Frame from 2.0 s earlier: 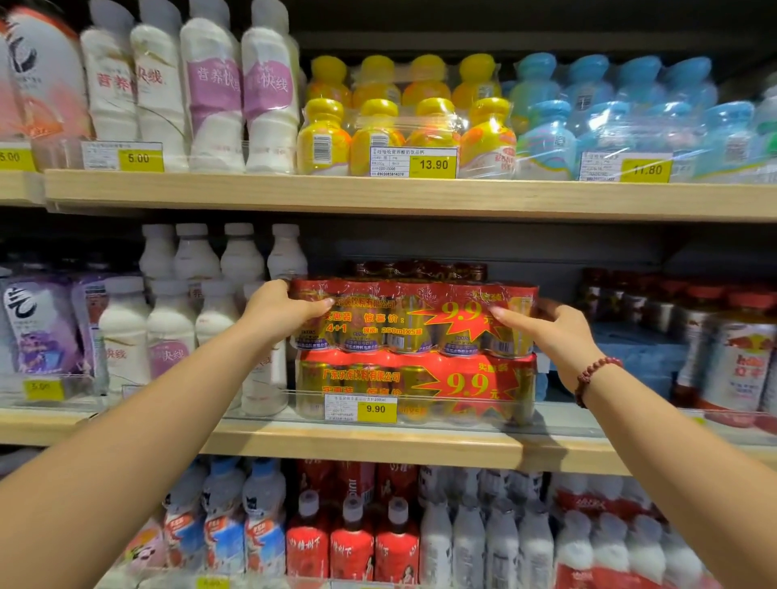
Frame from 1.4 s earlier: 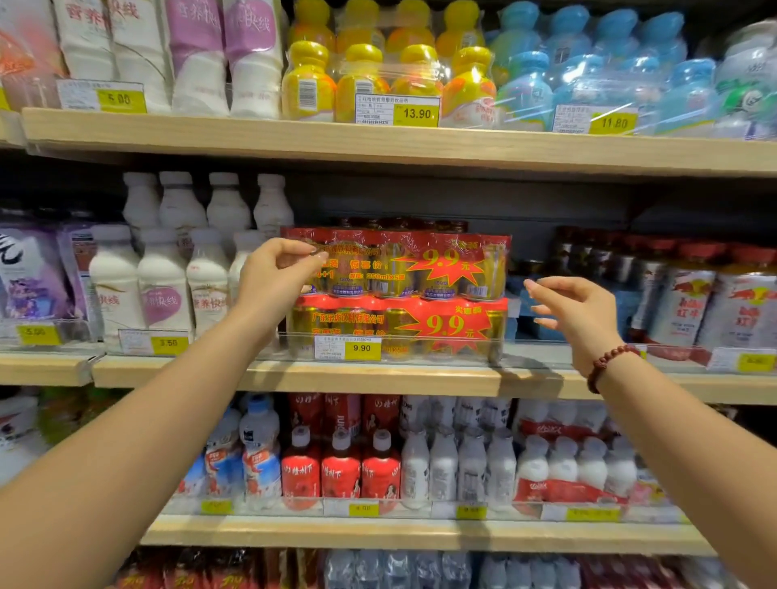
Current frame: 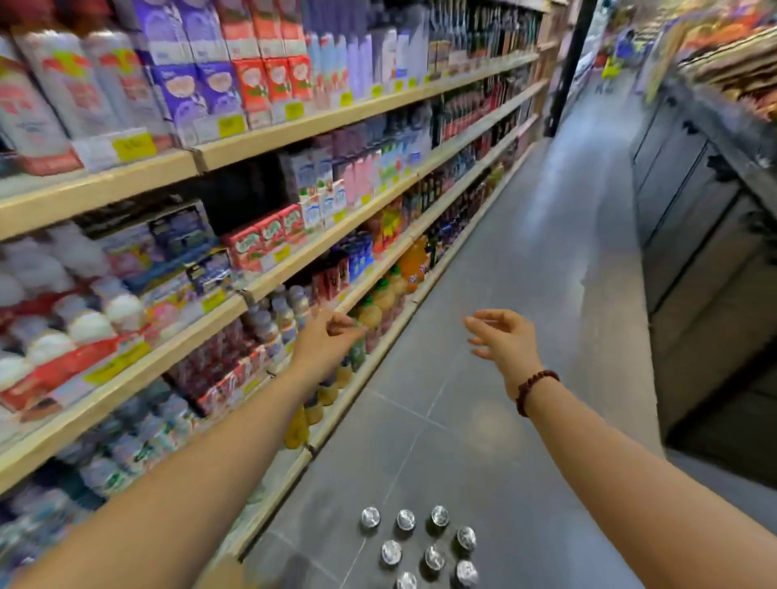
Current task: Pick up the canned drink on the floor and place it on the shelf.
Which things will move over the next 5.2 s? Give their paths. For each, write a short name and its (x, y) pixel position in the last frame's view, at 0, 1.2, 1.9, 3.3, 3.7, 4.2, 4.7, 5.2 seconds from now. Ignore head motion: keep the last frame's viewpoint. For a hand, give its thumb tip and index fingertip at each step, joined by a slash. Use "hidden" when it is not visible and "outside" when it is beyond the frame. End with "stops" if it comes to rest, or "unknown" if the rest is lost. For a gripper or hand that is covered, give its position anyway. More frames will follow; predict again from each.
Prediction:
gold Red Bull can: (391, 554) (391, 554) (392, 561) (108, 254) outside outside outside outside
gold Red Bull can: (406, 582) (406, 582) outside (246, 232) outside outside outside outside
left hand: (366, 325)/(356, 325) (390, 575)/(387, 544) (393, 575)/(395, 548) (117, 267)/(115, 215) outside outside outside outside
right hand: (466, 317)/(473, 316) (407, 580)/(417, 563) outside/(409, 576) (229, 246)/(230, 201) outside outside outside outside

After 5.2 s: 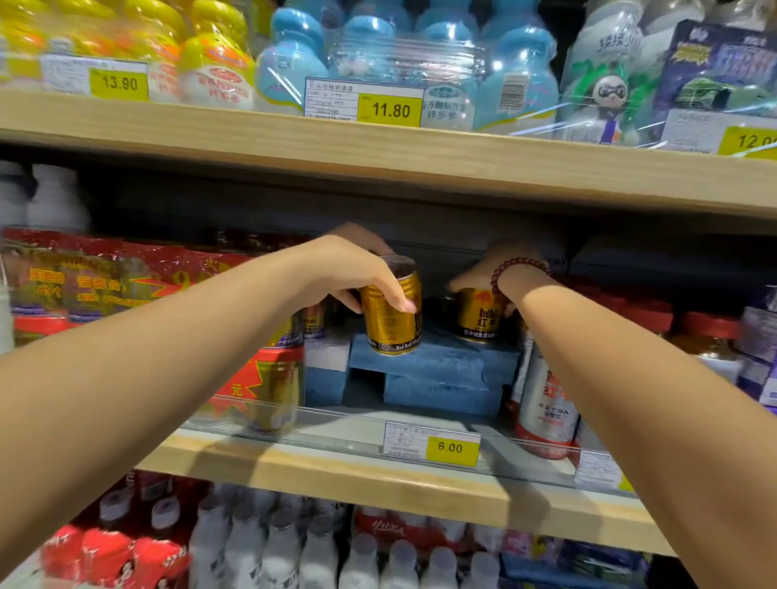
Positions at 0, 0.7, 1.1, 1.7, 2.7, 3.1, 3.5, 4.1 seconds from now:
gold Red Bull can: (392, 305) (406, 290) (422, 296) (417, 298) (419, 291) stops
left hand: (415, 306)/(405, 275) (423, 292)/(422, 259) (425, 296)/(446, 269) (433, 298)/(422, 276) (412, 366)/(416, 348) outside unknown
right hand: (444, 289)/(480, 287) (458, 281)/(477, 287) (459, 279)/(478, 283) (456, 277)/(483, 275) (519, 422)/(553, 437) unknown

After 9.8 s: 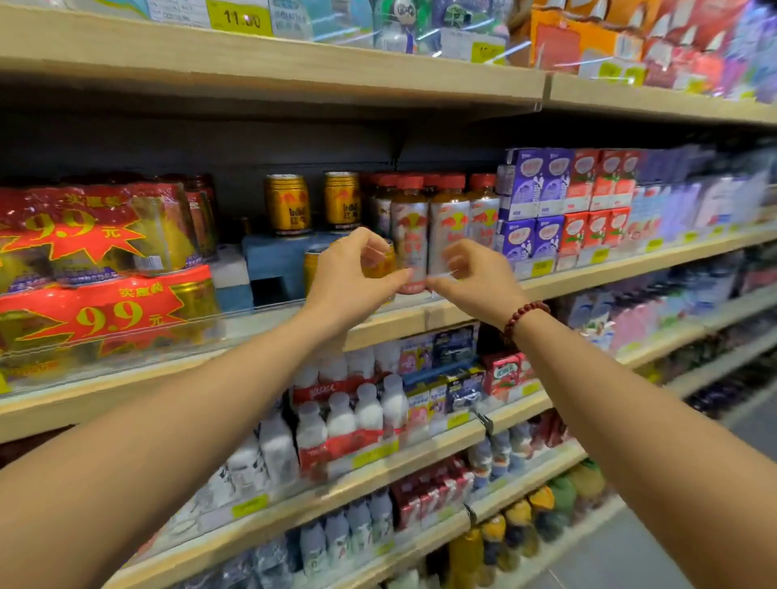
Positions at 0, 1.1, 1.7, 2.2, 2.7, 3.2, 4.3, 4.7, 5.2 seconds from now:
gold Red Bull can: hidden outside outside outside outside outside (226, 287) (194, 246) (188, 248)
gold Red Bull can: hidden outside outside outside outside outside (430, 271) (305, 233) (268, 261)
left hand: (414, 267)/(391, 253) outside outside outside outside outside (262, 284)/(272, 217) (217, 233)/(222, 189) (208, 233)/(209, 196)
right hand: (424, 275)/(441, 252) outside outside outside outside outside (413, 248)/(405, 224) (279, 211)/(282, 189) (239, 249)/(246, 226)

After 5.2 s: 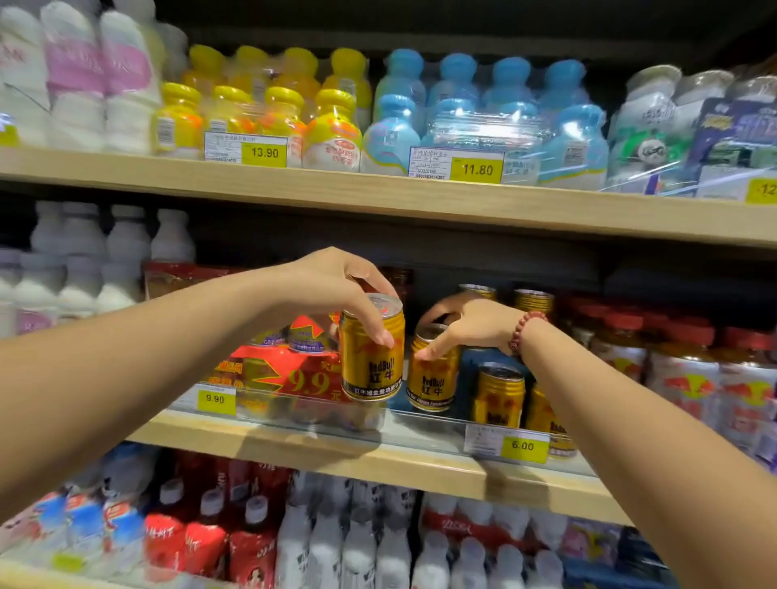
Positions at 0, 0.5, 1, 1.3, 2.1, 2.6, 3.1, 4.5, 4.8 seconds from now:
gold Red Bull can: (373, 347) (397, 357) (450, 330) (536, 329) (562, 341) (564, 346) (566, 344) hidden hidden
gold Red Bull can: (433, 368) (441, 393) (444, 399) (444, 399) (444, 399) (444, 399) (444, 399) hidden hidden
left hand: (392, 340)/(402, 304) (417, 349)/(425, 316) (476, 324)/(455, 306) (564, 320)/(525, 299) (572, 321)/(563, 307) (573, 334)/(566, 313) (561, 332)/(534, 305) unknown
right hand: (411, 352)/(423, 326) (431, 383)/(435, 355) (484, 322)/(472, 292) (558, 320)/(550, 289) (582, 334)/(593, 309) (583, 337)/(598, 312) (592, 357)/(600, 337) unknown

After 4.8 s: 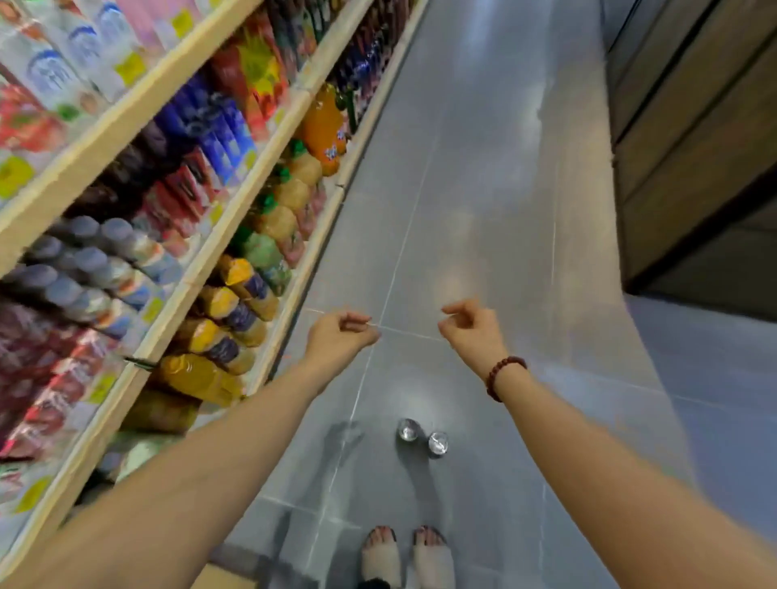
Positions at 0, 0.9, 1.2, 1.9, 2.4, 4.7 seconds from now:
gold Red Bull can: (409, 431) (409, 431) (412, 432) (393, 399) (116, 319) hidden
gold Red Bull can: (437, 444) (437, 444) (434, 442) (425, 390) (279, 228) hidden
left hand: (381, 335)/(371, 325) (410, 445)/(414, 420) (412, 445)/(416, 424) (404, 415)/(400, 380) (174, 341)/(156, 218) unknown
right hand: (445, 327)/(439, 314) (433, 454)/(443, 429) (434, 451)/(435, 431) (414, 400)/(418, 367) (248, 264)/(214, 133) unknown

